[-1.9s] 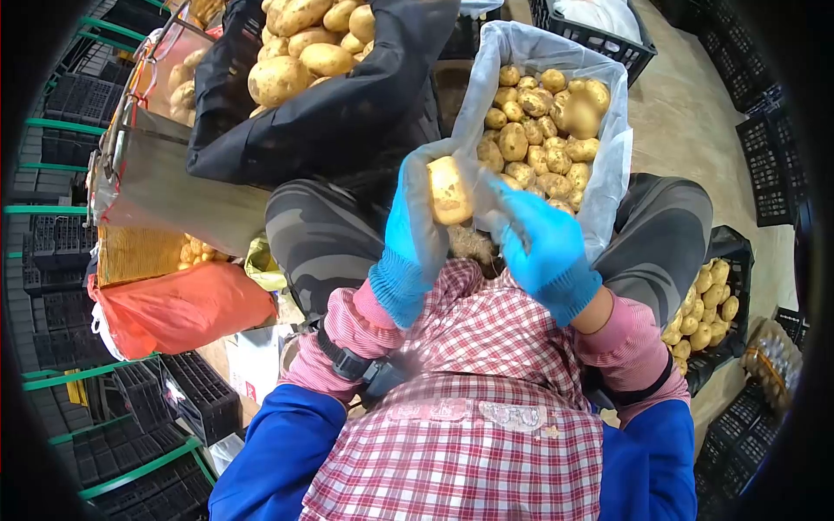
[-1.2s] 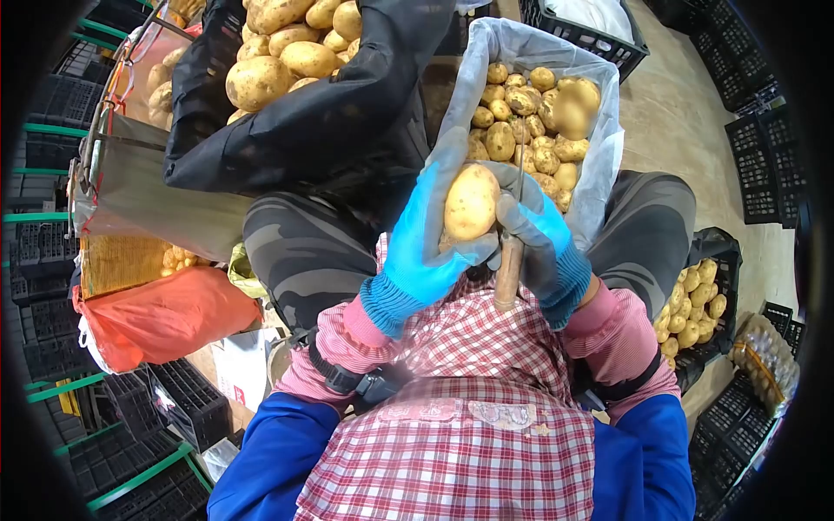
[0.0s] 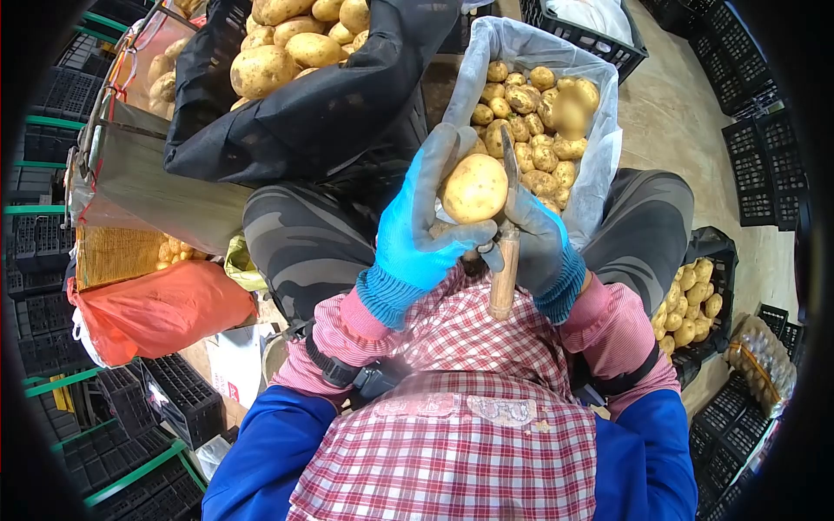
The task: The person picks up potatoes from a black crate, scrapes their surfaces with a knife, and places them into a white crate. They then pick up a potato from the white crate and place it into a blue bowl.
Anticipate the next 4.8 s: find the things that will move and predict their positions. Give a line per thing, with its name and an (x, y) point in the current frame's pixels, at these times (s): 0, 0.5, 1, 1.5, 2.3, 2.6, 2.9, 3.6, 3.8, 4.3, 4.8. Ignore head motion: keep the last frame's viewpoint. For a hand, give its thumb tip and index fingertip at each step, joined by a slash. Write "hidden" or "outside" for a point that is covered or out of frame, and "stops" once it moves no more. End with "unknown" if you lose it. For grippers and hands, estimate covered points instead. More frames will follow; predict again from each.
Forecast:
wooden-handled knife: (508, 234) (513, 233) (511, 232) (518, 228) (691, 166) (686, 174) (691, 171) (540, 200) (528, 181) (492, 193) (470, 224)
small oval potato: (474, 189) (475, 187) (473, 196) (475, 188) (169, 56) (182, 66) (195, 75) (226, 99) stops
flat oval potato: hidden hidden hidden hidden (558, 214) (558, 214) (557, 226) (487, 199) (451, 193) (435, 187) (436, 199)
left hand: (498, 235)/(442, 132) (497, 231)/(452, 134) (439, 178)/(442, 137) (449, 183)/(453, 140) (146, 69)/(247, 3) (571, 205)/(567, 187) (559, 239)/(559, 215) (444, 164)/(488, 180) (400, 166)/(461, 177) (394, 168)/(427, 175) (404, 184)/(437, 191)
right hand: (511, 188)/(470, 183) (514, 192)/(474, 174) (504, 202)/(472, 176) (503, 197)/(488, 163) (699, 117)/(687, 95) (693, 138)/(676, 123) (693, 137)/(679, 127) (516, 211)/(512, 170) (503, 193)/(511, 154) (478, 209)/(494, 160) (464, 236)/(475, 182)

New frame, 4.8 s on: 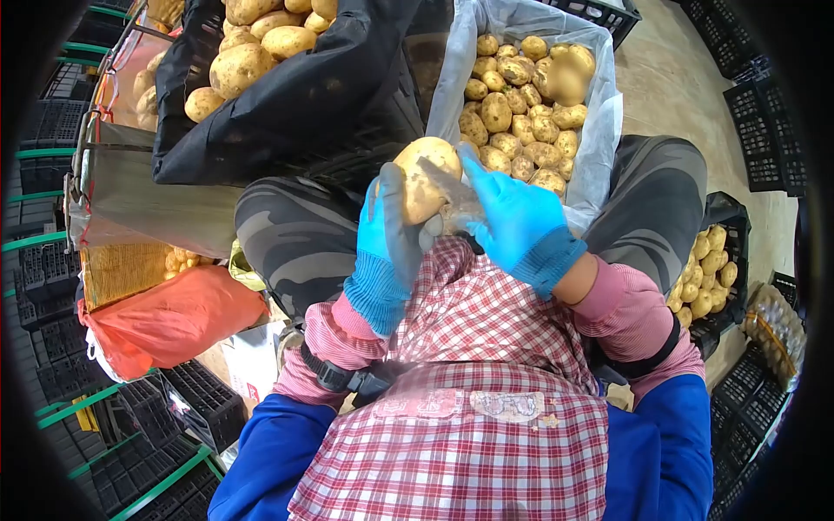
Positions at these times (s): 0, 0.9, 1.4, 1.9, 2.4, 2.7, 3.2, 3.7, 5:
wooden-handled knife: (467, 202) (503, 185) (529, 198) (529, 199) (536, 197) (537, 200) (535, 205) (535, 201) (522, 232)
flat oval potato: (426, 178) (450, 201) (479, 211) (469, 209) (480, 216) (475, 209) (461, 202) (460, 190) (479, 205)
left hand: (390, 166)/(429, 170) (432, 182)/(445, 176) (440, 182)/(480, 179) (468, 229)/(462, 156) (450, 201)/(461, 161) (450, 203)/(452, 153) (446, 182)/(450, 152) (451, 185)/(441, 147) (465, 202)/(457, 167)
right hand: (462, 216)/(468, 157) (470, 203)/(461, 153) (509, 191)/(495, 159) (506, 189)/(486, 163) (505, 170)/(488, 171) (511, 170)/(491, 169) (512, 188)/(490, 175) (504, 182)/(491, 162) (504, 213)/(504, 171)

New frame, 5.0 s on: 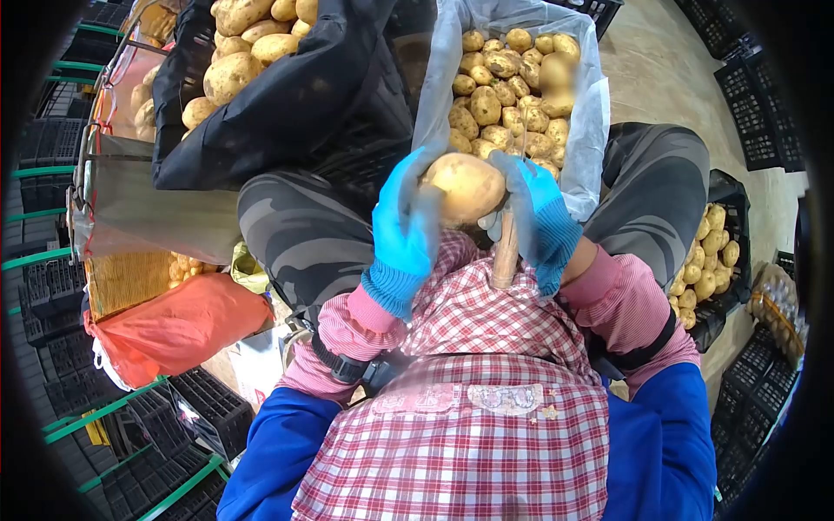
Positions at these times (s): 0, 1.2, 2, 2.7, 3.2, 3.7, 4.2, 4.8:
wooden-handled knife: (511, 215) (524, 204) (527, 198) (520, 165) (513, 174) (534, 192) (513, 228) (649, 83)
flat oval potato: (463, 188) (487, 181) (473, 182) (449, 164) (449, 177) (455, 168) (445, 198) hidden
left hand: (447, 184)/(439, 152) (468, 213)/(451, 178) (448, 182)/(456, 152) (459, 195)/(417, 134) (457, 212)/(415, 145) (460, 209)/(404, 136) (464, 232)/(418, 161) (388, 25)/outside
right hand: (492, 197)/(489, 156) (502, 174)/(496, 149) (508, 150)/(500, 133) (521, 169)/(520, 146) (513, 177)/(517, 159) (506, 169)/(476, 147) (498, 186)/(487, 161) (651, 43)/(632, 27)

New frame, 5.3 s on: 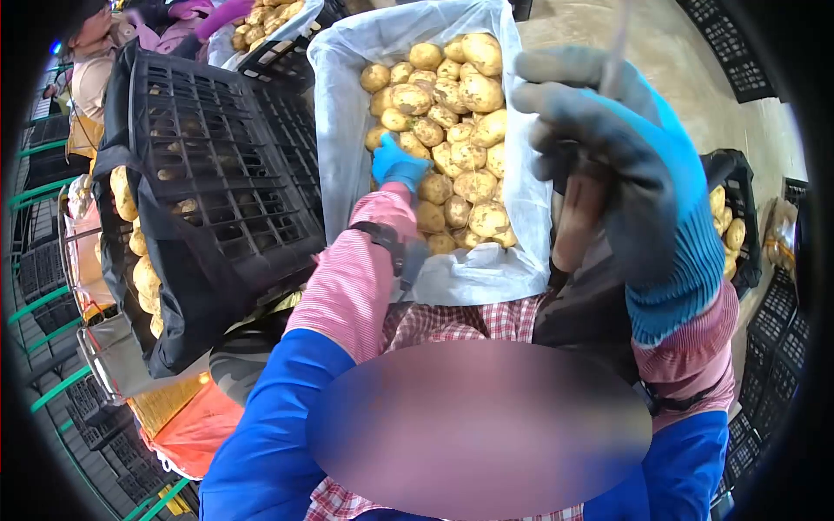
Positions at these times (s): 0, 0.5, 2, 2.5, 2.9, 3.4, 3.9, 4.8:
wooden-handled knife: (596, 156) (412, 375) (371, 402) (375, 390) hidden hidden hidden (390, 356)
large oblong potato: (379, 138) (300, 326) (291, 387) (314, 371) (57, 393) hidden hidden hidden
large speckled potato: hidden hidden hidden hidden hidden (453, 165) (454, 137) (284, 327)
left hand: (430, 160)/(390, 136) (360, 360)/(240, 276) (320, 431)/(240, 344) (345, 404)/(275, 343) (76, 385)/(59, 397) (465, 172)/(448, 147) (433, 128)/(463, 129) (282, 345)/(264, 292)
right hand: (573, 96)/(535, 78) (339, 357)/(333, 297) (329, 421)/(286, 335) (325, 387)/(312, 312) (363, 288)/(363, 258) (645, 31)/(582, 13) (657, 28)/(560, 5) (324, 336)/(320, 270)

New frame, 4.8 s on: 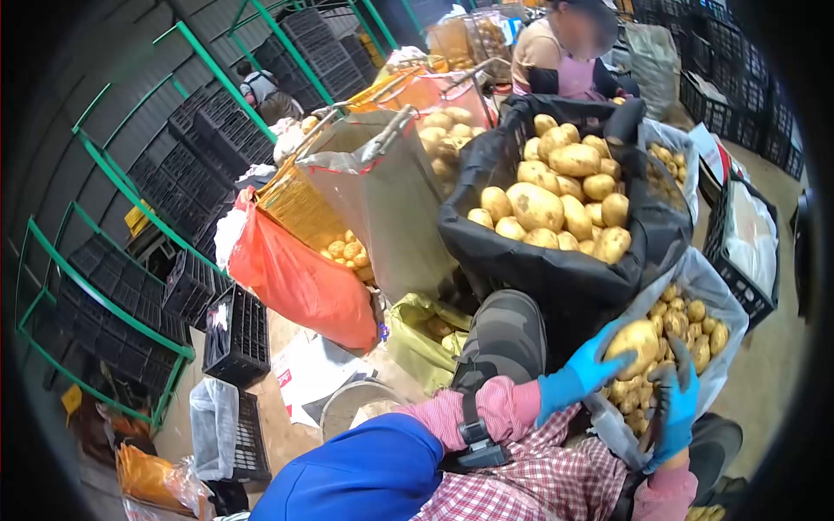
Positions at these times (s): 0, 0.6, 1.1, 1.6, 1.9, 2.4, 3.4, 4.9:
wooden-handled knife: (655, 410) (641, 419) (647, 417) (639, 423) (639, 423) (648, 420) (640, 423) (627, 424)
large speckled potato: (632, 349) (638, 366) (641, 366) (632, 372) (632, 372) (640, 360) (642, 363) (614, 355)
left hand: (633, 354)/(635, 325) (637, 359)/(638, 334) (623, 340)/(629, 338) (622, 331)/(622, 340) (618, 328)/(622, 342) (632, 376)/(639, 332) (628, 363)/(634, 332) (586, 335)/(615, 338)
right hand: (664, 371)/(667, 349) (638, 391)/(655, 348) (654, 384)/(651, 357) (660, 378)/(632, 374) (662, 380)/(634, 373) (654, 393)/(663, 350) (645, 394)/(674, 343) (642, 389)/(653, 359)

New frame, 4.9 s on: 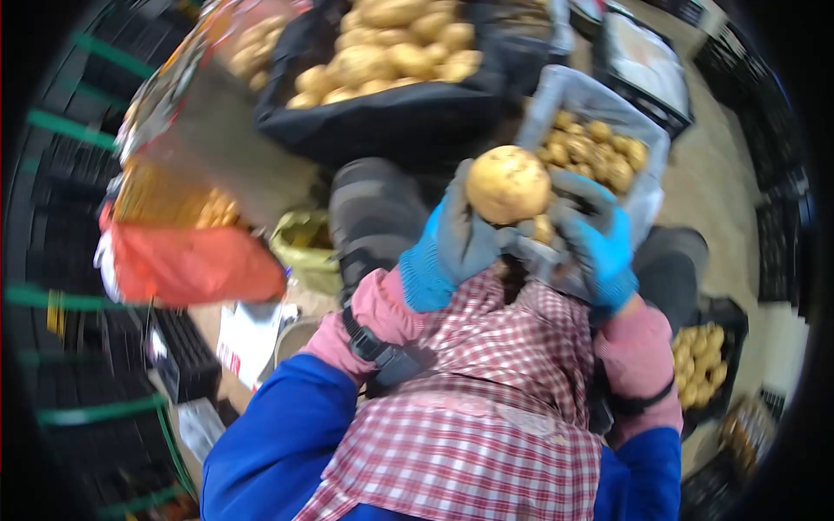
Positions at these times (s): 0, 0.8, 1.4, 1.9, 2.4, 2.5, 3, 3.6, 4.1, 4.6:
wooden-handled knife: (563, 260) (687, 223) (691, 234) (594, 205) (563, 207) (559, 206) (553, 228) (614, 218) (598, 246) (580, 253)
large speckled potato: (508, 185) hidden hidden hidden (322, 61) stops
large dirt-patched potato: hidden hidden (555, 217) (558, 192) (531, 194) (531, 196) (540, 205) (561, 203) (554, 199) (543, 207)
left hand: (458, 171)/(501, 166) (482, 174)/(486, 148) (555, 230)/(548, 191) (567, 230)/(542, 156) (548, 229)/(519, 161) (546, 230)/(522, 162) (528, 226)/(538, 167) (575, 248)/(544, 169) (573, 246)/(524, 137) (553, 241)/(540, 159)
right hand: (562, 214)/(562, 177) (701, 174)/(692, 158) (693, 182)/(682, 173) (587, 207)/(588, 179) (558, 216)/(557, 175) (557, 221)/(558, 175) (564, 228)/(567, 191) (590, 200)/(580, 174) (595, 191)/(565, 176) (582, 216)/(546, 191)

